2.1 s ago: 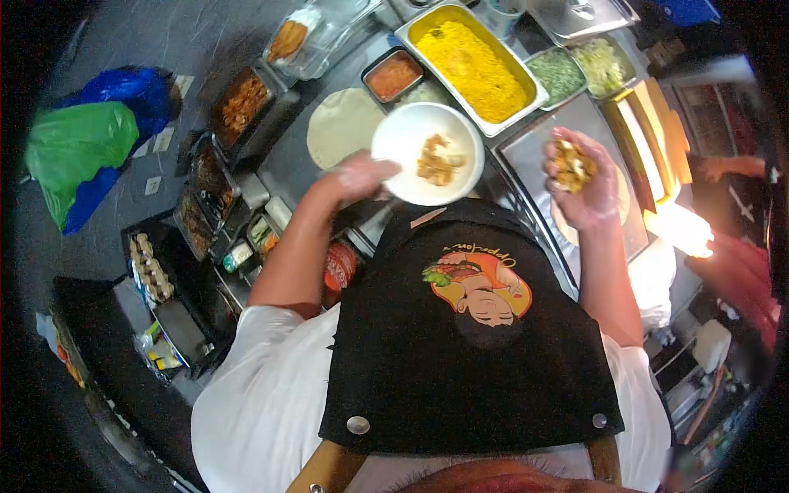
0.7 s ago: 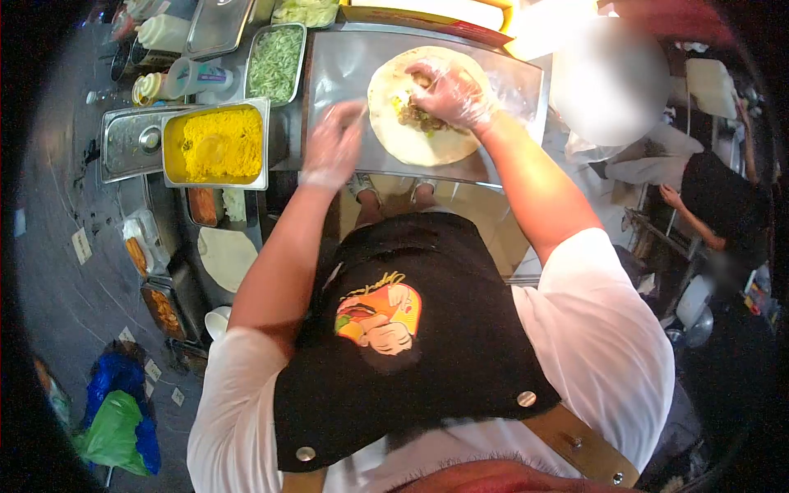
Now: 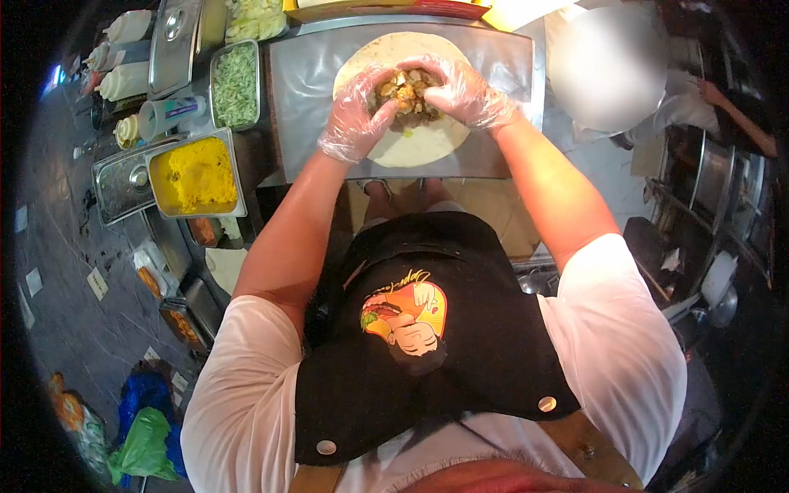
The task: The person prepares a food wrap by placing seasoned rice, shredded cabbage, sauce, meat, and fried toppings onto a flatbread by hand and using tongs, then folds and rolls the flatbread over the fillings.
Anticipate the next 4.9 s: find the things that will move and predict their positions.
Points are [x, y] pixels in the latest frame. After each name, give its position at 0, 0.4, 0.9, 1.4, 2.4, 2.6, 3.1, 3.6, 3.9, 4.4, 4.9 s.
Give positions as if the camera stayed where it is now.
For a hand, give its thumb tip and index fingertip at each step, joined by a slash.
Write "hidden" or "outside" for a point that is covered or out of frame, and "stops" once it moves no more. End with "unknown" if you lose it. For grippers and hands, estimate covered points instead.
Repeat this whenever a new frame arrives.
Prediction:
small fried food piece: hidden hidden [422, 154] [422, 154] [419, 156] [422, 159] [413, 186] [245, 343] hidden hidden hidden
left hand: [387, 104]/[390, 72] [406, 111]/[399, 73] [408, 106]/[402, 73] [404, 108]/[406, 80] [377, 154]/[370, 138] [375, 151]/[370, 139] [297, 275]/[289, 275] [273, 350]/[270, 346] [295, 358]/[292, 349] [300, 294]/[296, 284] [395, 95]/[390, 76]
right hand: [429, 92]/[401, 67] [444, 95]/[414, 65] [425, 108]/[411, 75] [425, 108]/[408, 88] [435, 169]/[424, 153] [433, 165]/[431, 151] [420, 185]/[419, 173] [246, 346]/[245, 333] [254, 353]/[249, 337] [392, 248]/[395, 232] [426, 109]/[413, 79]

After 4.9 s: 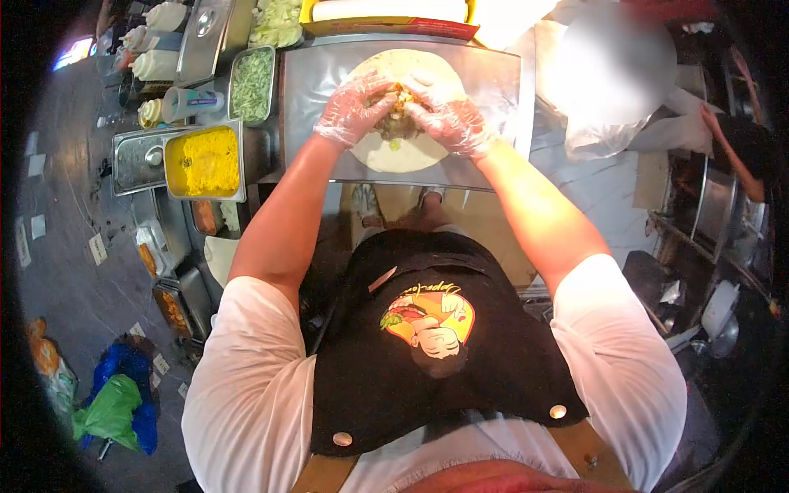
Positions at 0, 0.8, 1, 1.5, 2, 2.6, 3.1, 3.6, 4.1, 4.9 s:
left hand: [390, 99]/[388, 83] [386, 140]/[396, 83] [393, 138]/[397, 84] [390, 133]/[382, 77] [394, 132]/[399, 90] [365, 123]/[357, 91] [348, 137]/[336, 111] [341, 122]/[339, 109] [345, 122]/[343, 114] [353, 160]/[361, 141]
right hand: [413, 109]/[403, 82] [408, 147]/[383, 94] [406, 140]/[389, 91] [419, 129]/[420, 79] [407, 133]/[391, 97] [444, 125]/[442, 99] [462, 136]/[465, 126] [457, 132]/[461, 124] [458, 129]/[456, 128] [451, 161]/[434, 147]

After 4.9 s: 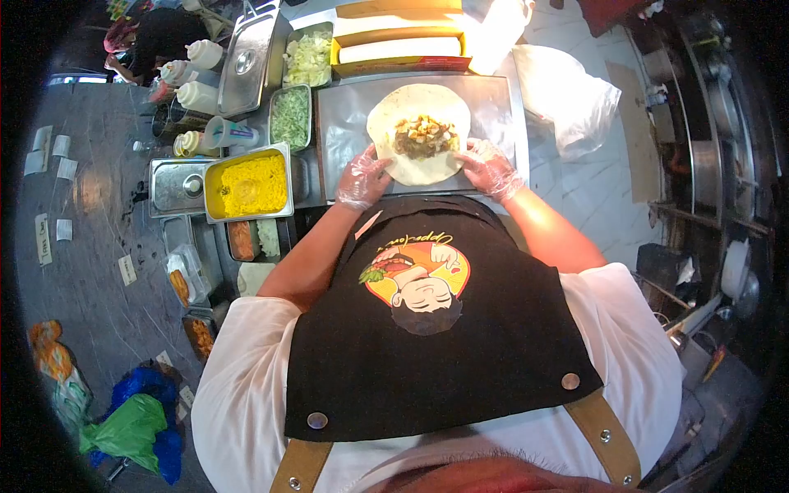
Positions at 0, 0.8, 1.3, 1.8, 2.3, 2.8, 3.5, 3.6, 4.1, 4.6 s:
handful of fried toppings: [425, 128] [425, 128] [425, 128] [421, 125] [420, 113] hidden hidden hidden hidden hidden
flatbread with fillings: [419, 133] [420, 126] [418, 123] [418, 113] [419, 109] [422, 108] stops
left hand: [387, 175]/[392, 158] [387, 156]/[386, 148] [396, 162]/[397, 149] [406, 137]/[405, 131] [406, 114]/[407, 109] [406, 91]/[398, 94] [424, 113]/[419, 78] [430, 122]/[428, 88] [431, 118]/[427, 86] [431, 116]/[425, 95]
right hand: [468, 165]/[453, 154] [458, 165]/[457, 158] [451, 158]/[443, 145] [442, 151]/[428, 135] [438, 123]/[431, 116] [430, 90]/[435, 93] [431, 85]/[437, 89] [430, 84]/[436, 90] [437, 86]/[442, 86] [441, 82]/[435, 78]

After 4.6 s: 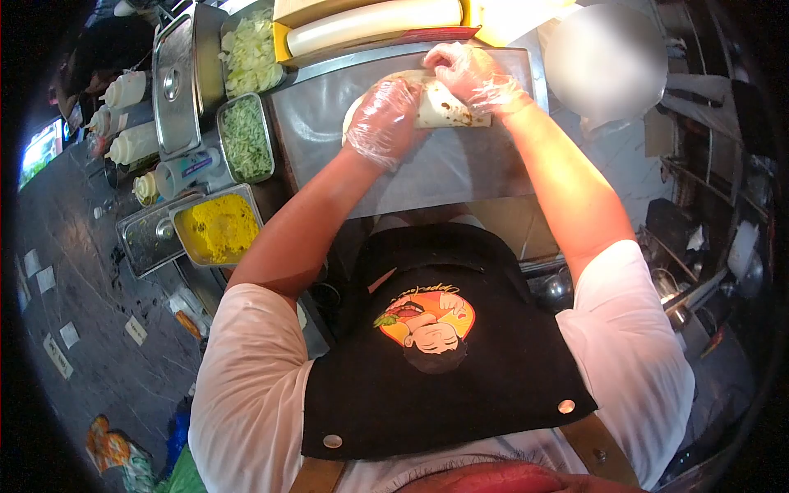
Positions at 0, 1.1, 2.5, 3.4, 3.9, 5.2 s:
flatbread with fillings: [418, 101] [418, 107] [418, 114] [416, 120] [409, 120] [431, 121]
left hand: [428, 121]/[417, 92] [423, 133]/[418, 94] [419, 137]/[415, 107] [415, 142]/[401, 116] [395, 149]/[389, 117] [452, 146]/[439, 110]
right hand: [438, 68]/[430, 59] [414, 94]/[404, 76] [425, 103]/[415, 90] [426, 137]/[418, 117] [422, 135]/[421, 124] [476, 150]/[478, 149]

